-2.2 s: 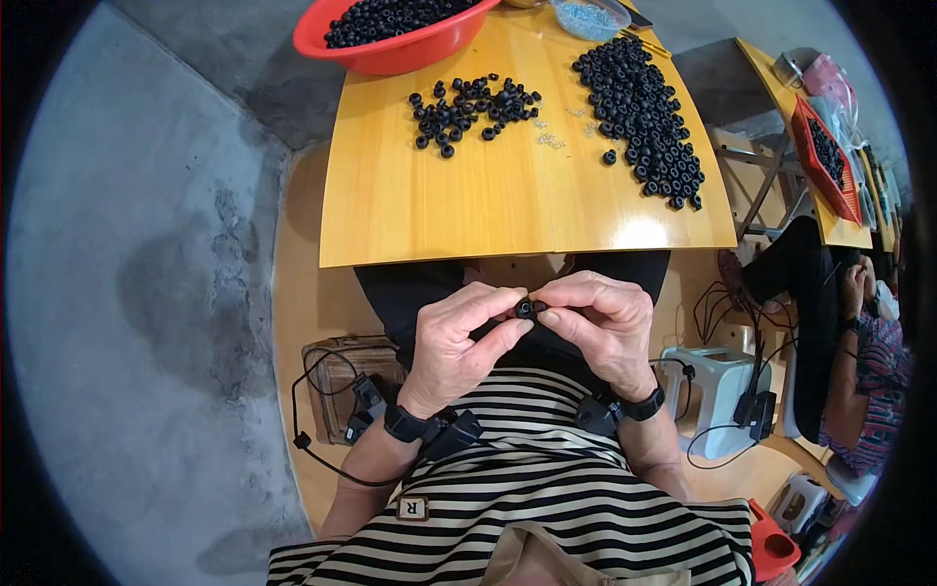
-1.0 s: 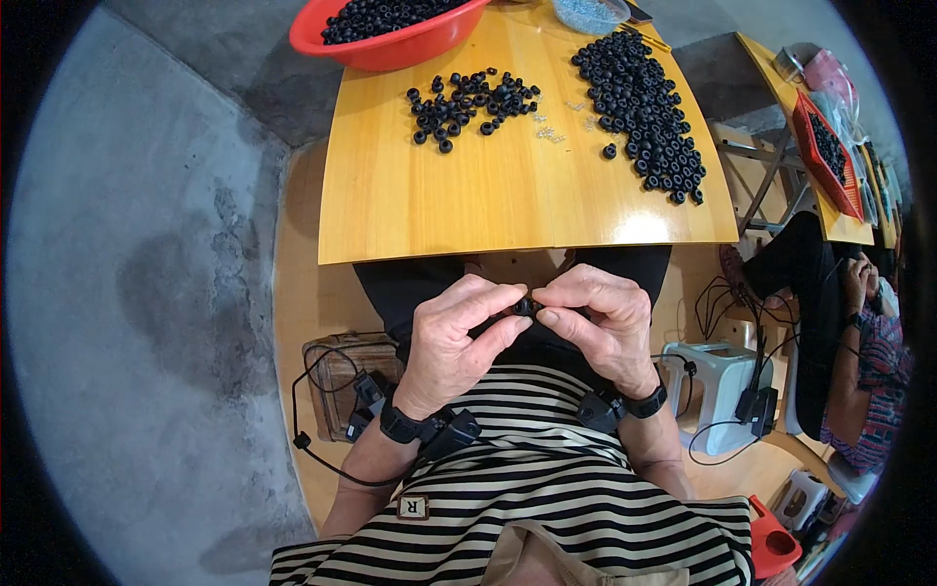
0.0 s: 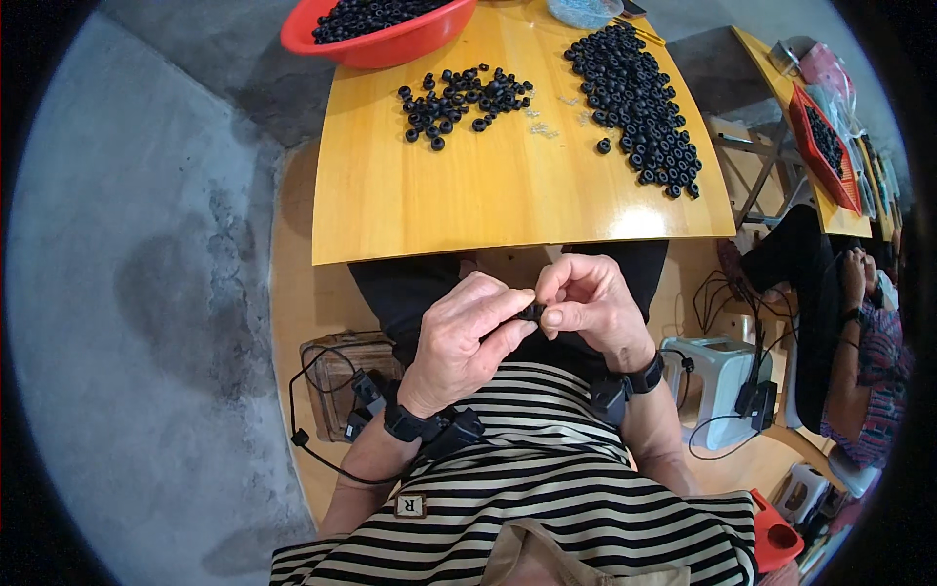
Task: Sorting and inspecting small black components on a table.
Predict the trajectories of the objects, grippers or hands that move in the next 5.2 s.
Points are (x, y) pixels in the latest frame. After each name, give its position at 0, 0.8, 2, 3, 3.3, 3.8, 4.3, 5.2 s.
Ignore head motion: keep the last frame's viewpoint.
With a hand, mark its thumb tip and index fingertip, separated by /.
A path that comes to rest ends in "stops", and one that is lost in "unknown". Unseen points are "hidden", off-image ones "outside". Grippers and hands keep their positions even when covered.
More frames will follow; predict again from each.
black plastic ring: (531, 311) (533, 313) hidden hidden hidden hidden hidden (667, 158)
left hand: (525, 327)/(528, 296) (526, 328)/(530, 297) (533, 331)/(538, 308) (527, 333)/(529, 307) (529, 342)/(529, 319) (528, 355)/(529, 334) (526, 338)/(531, 312) (458, 242)/(456, 228)
right hand: (545, 316)/(543, 298) (544, 318)/(547, 305) (532, 324)/(533, 323) (515, 325)/(538, 327) (512, 338)/(527, 330) (513, 355)/(505, 344) (507, 332)/(531, 331) (663, 166)/(673, 155)

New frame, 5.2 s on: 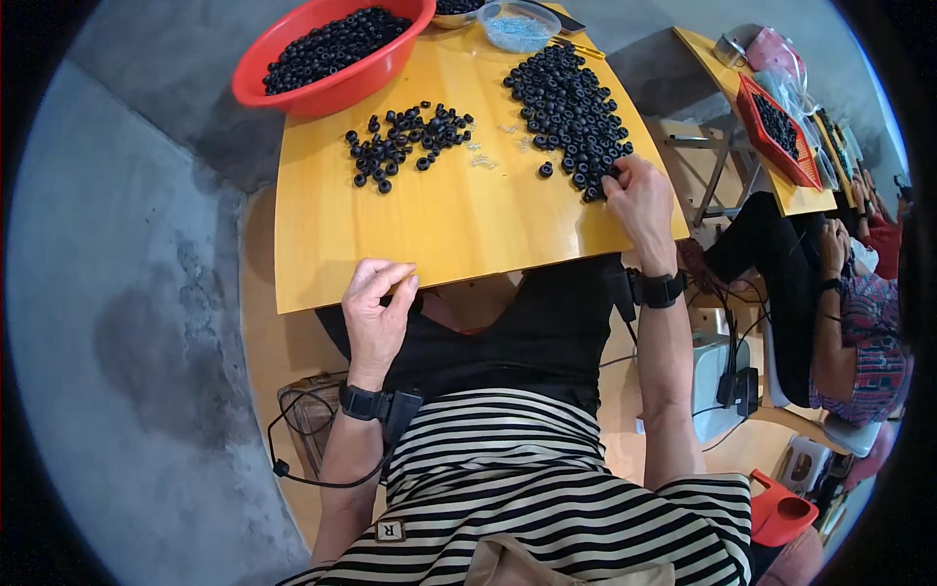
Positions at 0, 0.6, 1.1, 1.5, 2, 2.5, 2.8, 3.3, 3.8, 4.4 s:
black plastic ring: (422, 164) (422, 164) (422, 164) (422, 164) (422, 164) (422, 164) (422, 164) (434, 221) (450, 293) (446, 297)
left hand: (413, 280)/(409, 267) (415, 280)/(413, 268) (417, 282)/(415, 270) (417, 282)/(415, 270) (416, 282)/(415, 270) (419, 283)/(417, 272) (418, 281)/(418, 271) (419, 281)/(416, 268) (452, 308)/(447, 278) (450, 311)/(442, 285)
right hand: (608, 180)/(617, 168) (595, 159)/(596, 152) (565, 156)/(563, 152) (550, 155)/(548, 151) (534, 165)/(538, 156) (552, 167)/(555, 155) (456, 171)/(449, 157) (447, 199)/(455, 192) (458, 280)/(455, 288) (456, 289)/(450, 295)

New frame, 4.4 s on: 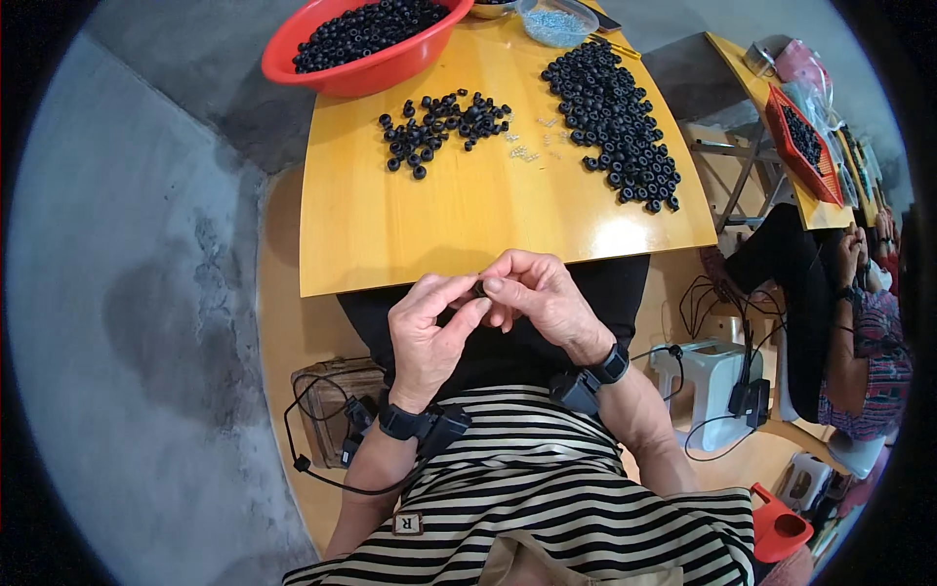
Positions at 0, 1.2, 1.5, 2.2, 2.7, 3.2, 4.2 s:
black plastic ring: (480, 289) (479, 291) (484, 297) (490, 307) (470, 287) (454, 272) (493, 316)
small black cylindrical insert: hidden hidden hidden hidden hidden (470, 145) (519, 289)
tiny metal spring: hidden hidden (492, 298) (492, 306) (473, 287) (457, 271) (494, 316)
left hand: (481, 303)/(476, 276) (480, 306)/(474, 276) (483, 309)/(478, 281) (492, 322)/(485, 292) (473, 294)/(464, 272) (460, 283)/(453, 265) (492, 333)/(491, 300)
right hand: (489, 281)/(482, 287) (524, 255)/(521, 253) (501, 296)/(499, 295) (504, 289)/(499, 296) (466, 278)/(475, 295) (489, 167)/(478, 136) (530, 287)/(523, 279)

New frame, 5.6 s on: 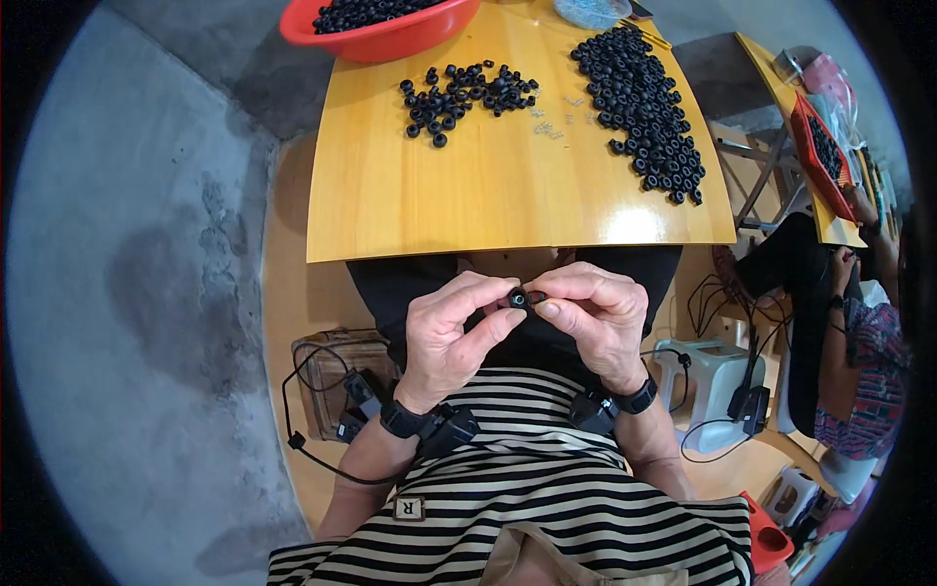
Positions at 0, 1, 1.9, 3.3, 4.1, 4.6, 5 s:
left hand: (513, 317)/(515, 284) (515, 314)/(514, 280) (512, 317)/(514, 283) (532, 330)/(534, 297) (531, 336)/(530, 312) (522, 330)/(522, 308) (517, 324)/(514, 300)
right hand: (538, 309)/(536, 288) (531, 312)/(532, 290) (530, 317)/(529, 295) (527, 314)/(521, 318) (509, 331)/(526, 327) (512, 319)/(520, 327) (509, 307)/(519, 321)

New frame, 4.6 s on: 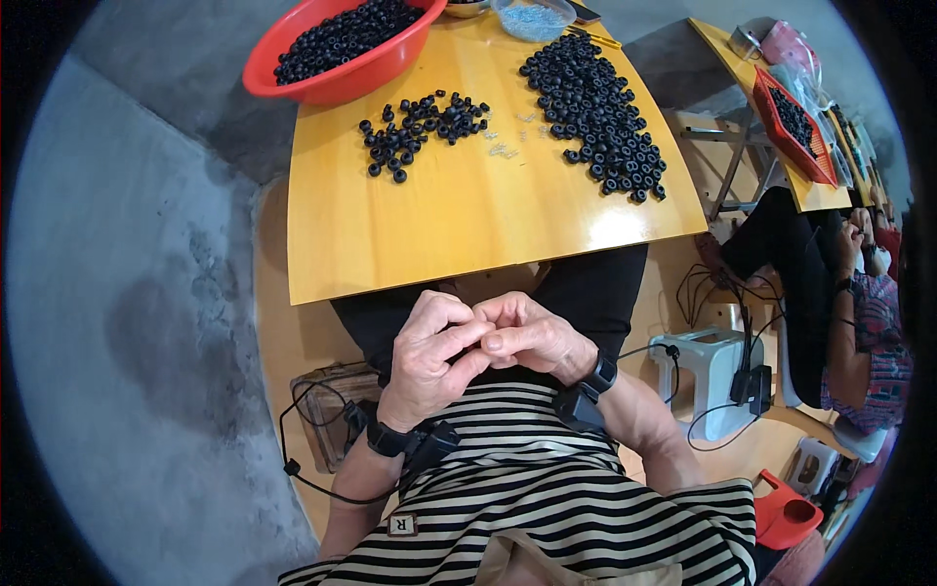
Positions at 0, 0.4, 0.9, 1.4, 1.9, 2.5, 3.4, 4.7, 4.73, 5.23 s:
black plastic ring: hidden hidden (496, 284) (640, 142) hidden hidden hidden hidden hidden hidden
black plastic ring: (398, 176) (398, 176) (398, 176) (398, 176) (398, 176) (404, 172) (456, 281) (446, 278) (445, 279) (464, 291)
tiny metal spring: hidden hidden hidden hidden hidden hidden hidden (514, 156) (514, 161) (473, 291)
left hand: (495, 347)/(491, 326) (490, 342)/(483, 319) (479, 310)/(475, 281) (420, 273)/(414, 256) (423, 273)/(416, 258) (424, 269)/(419, 256) (457, 295)/(450, 265) (457, 295)/(450, 262) (457, 295)/(450, 263) (470, 305)/(462, 271)
right hand: (481, 338)/(492, 344) (478, 327)/(491, 338) (499, 283)/(500, 298) (635, 149)/(644, 137) (604, 135)/(607, 131) (429, 204)/(408, 174) (473, 286)/(467, 268) (523, 157)/(523, 153) (520, 164)/(520, 160) (484, 291)/(484, 287)

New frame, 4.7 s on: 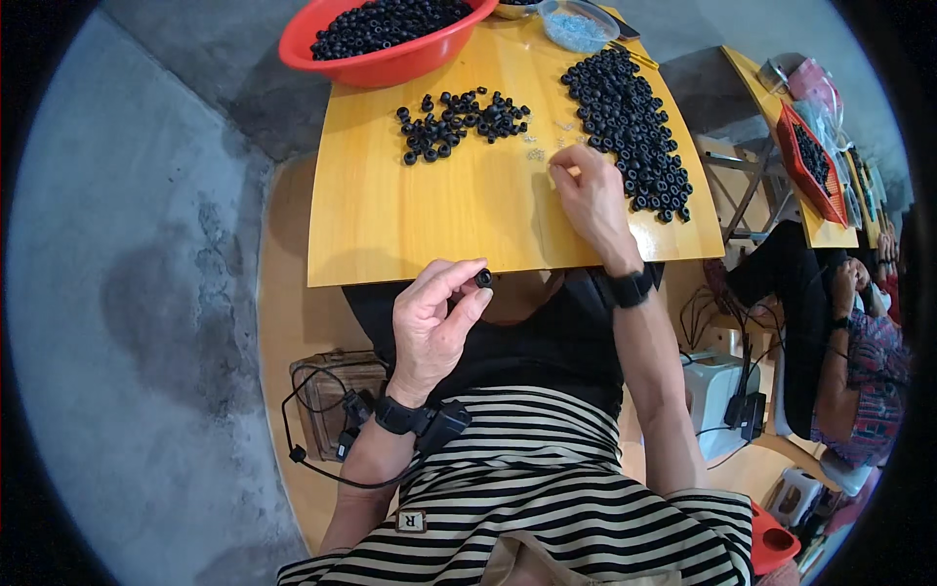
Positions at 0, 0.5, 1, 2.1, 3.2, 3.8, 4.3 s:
black plastic ring: (483, 277) (504, 290) hidden (454, 263) (459, 263) (494, 299) (504, 312)
small black cylindrical insert: hidden hidden hidden hidden (487, 196) (517, 282) (522, 281)
tiny metal spring: (550, 167) (510, 292) hidden (457, 263) (461, 263) (495, 298) (504, 311)
bunch of small black plastic parts: hidden hidden hidden (496, 127) (483, 161) stops
left hand: (487, 294)/(484, 261) (501, 305)/(499, 271) (511, 318)/(513, 288) (458, 274)/(453, 252) (462, 276)/(458, 254) (494, 318)/(496, 283) (503, 332)/(503, 294)
right hand: (556, 170)/(556, 167) (521, 293)/(521, 289) (516, 296)/(524, 295) (515, 163)/(503, 121) (503, 194)/(501, 185) (528, 271)/(520, 274) (531, 285)/(521, 273)

